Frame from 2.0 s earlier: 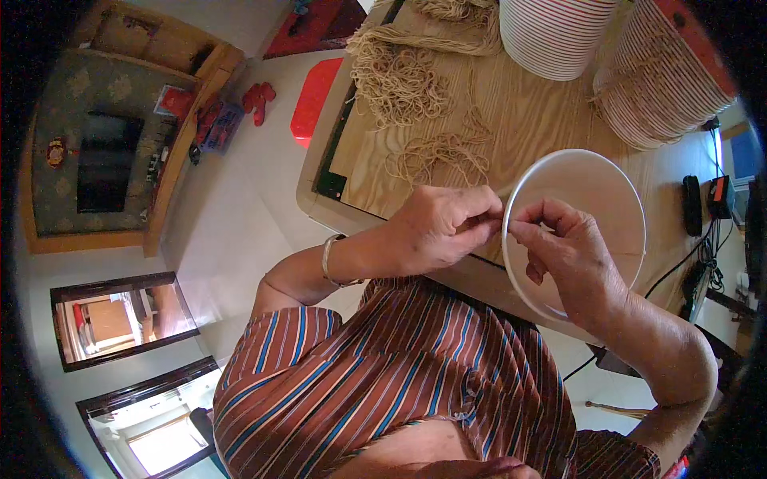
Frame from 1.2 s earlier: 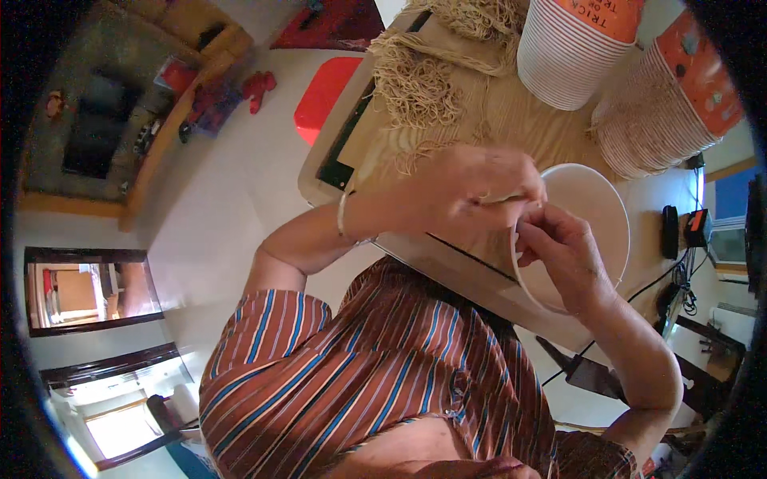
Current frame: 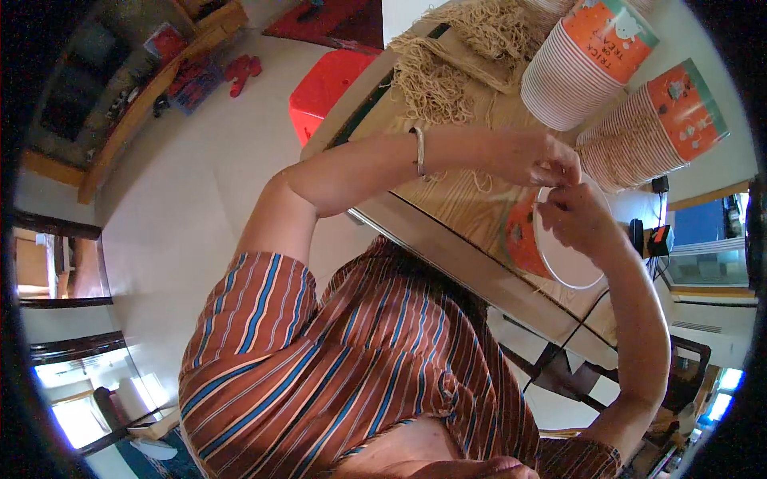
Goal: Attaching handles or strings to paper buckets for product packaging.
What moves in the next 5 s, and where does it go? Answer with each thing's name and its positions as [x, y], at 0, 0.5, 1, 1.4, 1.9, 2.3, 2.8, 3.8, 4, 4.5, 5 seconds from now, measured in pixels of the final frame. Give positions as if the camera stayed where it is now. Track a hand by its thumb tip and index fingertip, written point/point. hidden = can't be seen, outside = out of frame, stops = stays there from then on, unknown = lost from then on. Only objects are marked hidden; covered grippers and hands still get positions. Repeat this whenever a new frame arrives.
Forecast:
orange and white paper bucket: [552, 237] [561, 238] [563, 244] [557, 252] [555, 251] [558, 252] [561, 259] [561, 267] [564, 264] stops
piece of tan twine: [568, 186] [544, 212] [549, 211] [545, 206] [553, 202] [554, 200] [555, 203] [557, 215] [558, 214] stops
left hand: [561, 197]/[569, 192] [530, 224]/[533, 205] [535, 233]/[534, 213] [531, 216]/[529, 205] [544, 194]/[542, 182] [553, 195]/[555, 190] [552, 204]/[553, 206] [548, 216]/[552, 213] [551, 214]/[555, 216] [556, 214]/[556, 216] [559, 213]/[558, 216]
right hand: [545, 198]/[556, 206] [556, 196]/[543, 208] [558, 195]/[546, 210] [555, 203]/[554, 214] [559, 205]/[562, 207] [561, 203]/[562, 197] [560, 206]/[565, 204] [563, 216]/[564, 218] [565, 219]/[569, 215] [574, 230]/[575, 220] [572, 237]/[570, 218]

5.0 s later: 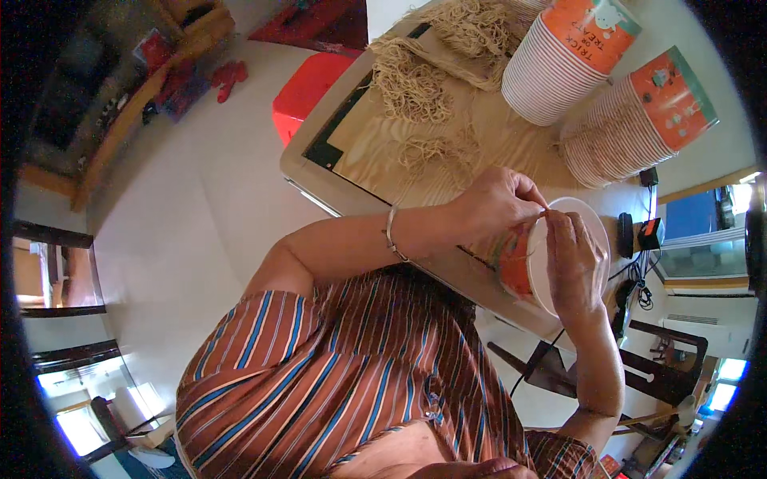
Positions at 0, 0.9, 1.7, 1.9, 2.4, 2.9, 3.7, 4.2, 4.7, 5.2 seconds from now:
piece of tan twine: [546, 211] [547, 219] [548, 216] [551, 218] [550, 219] [553, 222] [554, 222] [552, 217] [557, 223] [555, 223]
right hand: [556, 236]/[553, 217] [553, 227]/[557, 230] [551, 227]/[553, 225] [557, 224]/[559, 221] [555, 227]/[556, 228] [557, 226]/[559, 228] [557, 229]/[554, 231] [557, 226]/[557, 214] [570, 214]/[567, 216] [559, 223]/[558, 217]

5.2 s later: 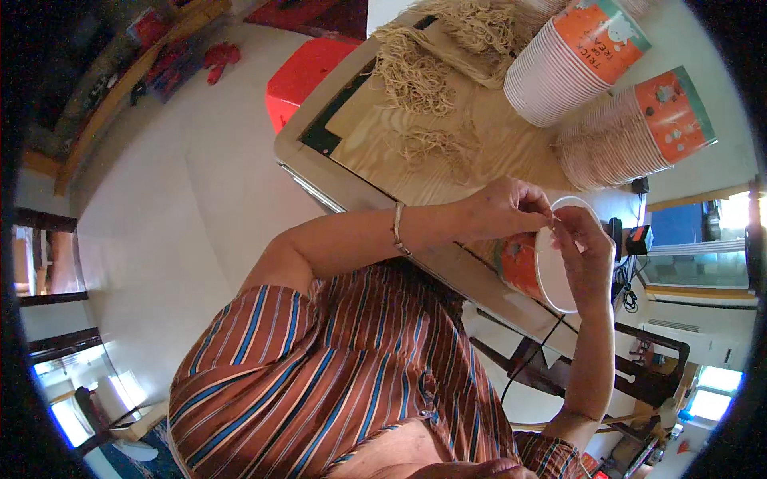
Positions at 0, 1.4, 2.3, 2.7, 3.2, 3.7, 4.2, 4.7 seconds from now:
left hand: [545, 223]/[545, 222] [542, 224]/[545, 226] [547, 225]/[545, 226] [546, 227]/[545, 226] [547, 229]/[545, 227] [541, 228]/[537, 220] [531, 233]/[526, 226] [537, 228]/[533, 218]
right hand: [557, 224]/[557, 217] [558, 230]/[560, 226] [572, 223]/[572, 222] [563, 214]/[559, 223] [561, 228]/[558, 234] [558, 232]/[560, 232] [556, 228]/[553, 232] [557, 222]/[555, 224]

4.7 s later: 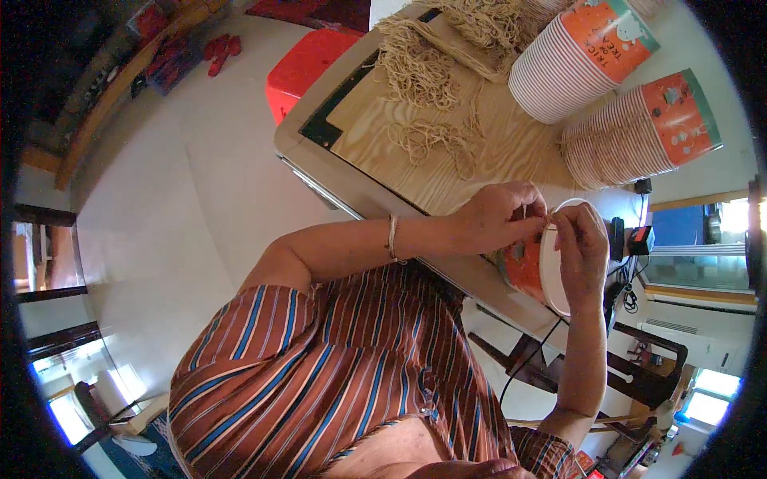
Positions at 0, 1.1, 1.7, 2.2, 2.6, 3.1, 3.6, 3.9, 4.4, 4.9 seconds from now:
orange and white paper bucket: [552, 257] [549, 249] [555, 251] [566, 222] [543, 216] [550, 233] stops
piece of tan twine: [549, 219] [553, 218] [560, 234] [541, 244] [557, 283] [593, 217] [579, 192] [586, 183] [570, 185] [572, 192]
left hand: [541, 225]/[537, 215] [544, 222]/[547, 212] [534, 232]/[537, 229] [523, 249]/[525, 235] [536, 282]/[545, 269] [598, 212]/[599, 217] [561, 182]/[569, 181] [563, 189]/[563, 178] [553, 188]/[550, 176] [572, 162]/[557, 166]
right hand: [561, 220]/[559, 222] [565, 212]/[566, 214] [582, 224]/[588, 210] [630, 262]/[632, 256] [651, 200]/[644, 188] [646, 217]/[620, 209] [620, 262]/[615, 238] [592, 212]/[605, 168] [572, 199]/[576, 196] [576, 207]/[573, 202]

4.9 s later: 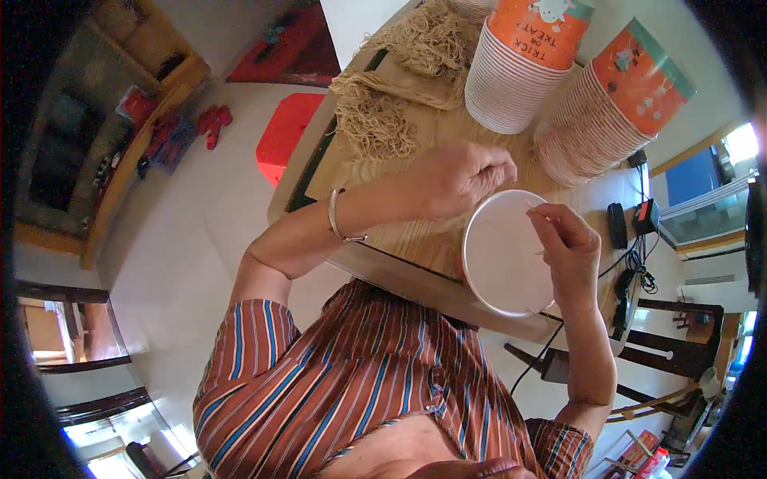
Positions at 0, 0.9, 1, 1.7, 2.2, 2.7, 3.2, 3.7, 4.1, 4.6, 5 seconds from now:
orange and white paper bucket: [514, 254] [510, 253] [508, 254] [514, 252] [515, 253] [525, 272] [526, 275] [526, 276] [527, 287] stops
piece of tan twine: [529, 206] [521, 207] [521, 205] [506, 215] [508, 210] [504, 231] [504, 236] [505, 239] [503, 247] stops
left hand: [513, 182]/[504, 187] [517, 209]/[508, 206] [513, 207]/[509, 204] [497, 216]/[495, 206] [501, 202]/[504, 190] [490, 234]/[500, 209] [489, 243]/[499, 222] [490, 245]/[498, 224] [490, 256]/[498, 233] [495, 262]/[502, 238] [496, 264]/[502, 239]
right hand: [535, 220]/[532, 216] [525, 220]/[526, 216] [527, 217]/[526, 211] [507, 223]/[506, 225] [516, 221]/[513, 222] [516, 236]/[515, 240] [517, 240]/[514, 244] [516, 239]/[509, 238] [514, 251]/[504, 251] [519, 255]/[504, 252] [519, 255]/[504, 253]

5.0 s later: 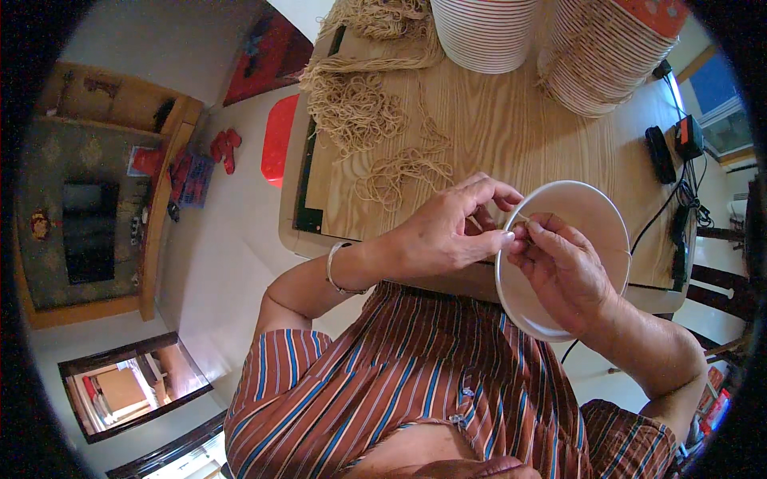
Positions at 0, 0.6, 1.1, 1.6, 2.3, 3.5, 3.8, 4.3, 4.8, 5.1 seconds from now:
left hand: [511, 242]/[515, 207] [509, 243]/[517, 205] [510, 244]/[515, 210] [507, 231]/[514, 198] [522, 226]/[505, 222] [514, 224]/[519, 214] [513, 222]/[520, 191] [510, 221]/[519, 202] stops
right hand: [540, 223]/[522, 223] [539, 220]/[520, 221] [535, 222]/[517, 226] [538, 223]/[525, 232] [536, 231]/[530, 234] [538, 229]/[529, 237] [543, 227]/[536, 230] [535, 231]/[529, 233] [530, 230]/[527, 231] [530, 234]/[522, 234]

